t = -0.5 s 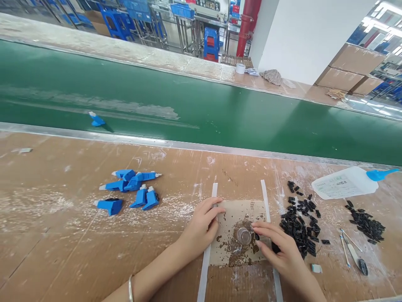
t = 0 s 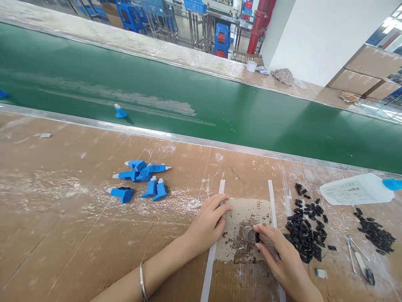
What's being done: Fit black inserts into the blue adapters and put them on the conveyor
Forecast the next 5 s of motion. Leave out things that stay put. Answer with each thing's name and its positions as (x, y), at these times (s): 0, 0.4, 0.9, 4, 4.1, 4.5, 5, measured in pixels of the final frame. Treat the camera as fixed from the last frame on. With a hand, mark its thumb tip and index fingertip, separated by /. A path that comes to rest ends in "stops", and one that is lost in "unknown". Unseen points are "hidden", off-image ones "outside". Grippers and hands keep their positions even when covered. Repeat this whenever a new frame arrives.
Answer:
blue adapter with white tip: (121, 112) (121, 112) (121, 112) (302, 261) (305, 262) (297, 255) (279, 236)
small black insert: (257, 237) (258, 237) (260, 238) (269, 251) (272, 252) hidden hidden
right hand: (262, 242)/(256, 228) (262, 246)/(254, 230) (266, 243)/(260, 223) (275, 265)/(274, 256) (281, 266)/(274, 259) (276, 261)/(264, 251) (252, 271)/(263, 232)

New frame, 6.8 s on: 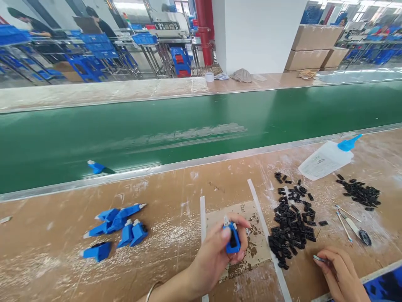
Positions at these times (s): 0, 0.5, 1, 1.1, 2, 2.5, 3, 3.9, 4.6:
blue adapter with white tip: (231, 237) (227, 234) (226, 232) (228, 232) hidden hidden hidden (136, 212) (136, 212)
blue adapter with white tip: (96, 167) (96, 167) (96, 167) (96, 167) (96, 167) (96, 167) (111, 194) (150, 264) (139, 258)
small grey-white pad: (318, 258) (236, 254) (234, 242) (243, 232) (316, 234) (319, 247) stops
left hand: (230, 228)/(246, 231) (234, 226)/(240, 229) (233, 223)/(240, 227) (233, 220)/(239, 225) (184, 204)/(190, 193) (155, 180)/(141, 175) (162, 147)/(155, 145) (209, 238)/(215, 224) (211, 242)/(218, 220)
right hand: (317, 260)/(316, 256) (242, 254)/(243, 253) (249, 245)/(242, 248) (252, 242)/(246, 244) (320, 242)/(316, 235) (326, 253)/(321, 244) (283, 174)/(283, 174) (281, 219)/(262, 214) (273, 214)/(269, 217)

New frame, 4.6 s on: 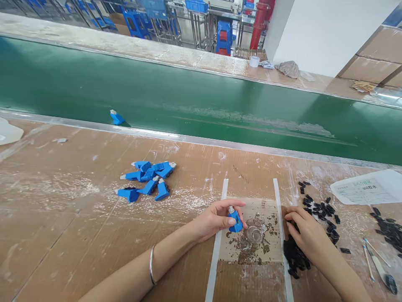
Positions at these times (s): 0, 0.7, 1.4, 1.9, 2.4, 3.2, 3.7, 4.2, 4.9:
blue adapter with white tip: (234, 220) (231, 216) (231, 223) (230, 243) (228, 243) (228, 206) hidden hidden (155, 161)
blue adapter with white tip: (117, 117) (117, 117) (117, 117) (117, 117) (117, 117) (117, 117) (117, 117) (188, 122) (251, 210)
small black insert: hidden (267, 241) (265, 241) (251, 248) (247, 243) hidden hidden hidden hidden
left hand: (236, 224)/(243, 207) (237, 222)/(244, 203) (240, 228)/(247, 215) (241, 252)/(243, 230) (241, 248)/(239, 233) (230, 203)/(233, 195) (178, 170)/(179, 164) (192, 125)/(186, 122) (236, 188)/(236, 185)
right hand: (290, 220)/(284, 222) (272, 247)/(264, 234) (269, 249)/(264, 236) (255, 254)/(253, 251) (256, 252)/(248, 254) (298, 228)/(295, 216) (303, 220)/(290, 216) (301, 224)/(288, 217) (289, 227)/(281, 221)

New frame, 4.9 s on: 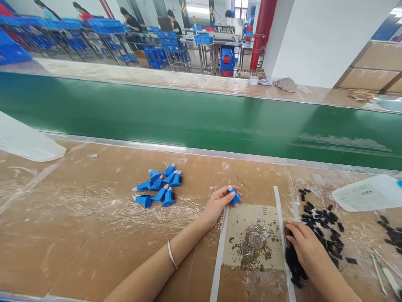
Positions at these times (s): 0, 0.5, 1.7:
blue adapter with white tip: (234, 196) (229, 194) (241, 238)
left hand: (237, 194)/(238, 192) (236, 192)/(239, 190) (258, 253)/(264, 222)
right hand: (292, 235)/(284, 228) (270, 249)/(264, 237) (277, 253)/(273, 246)

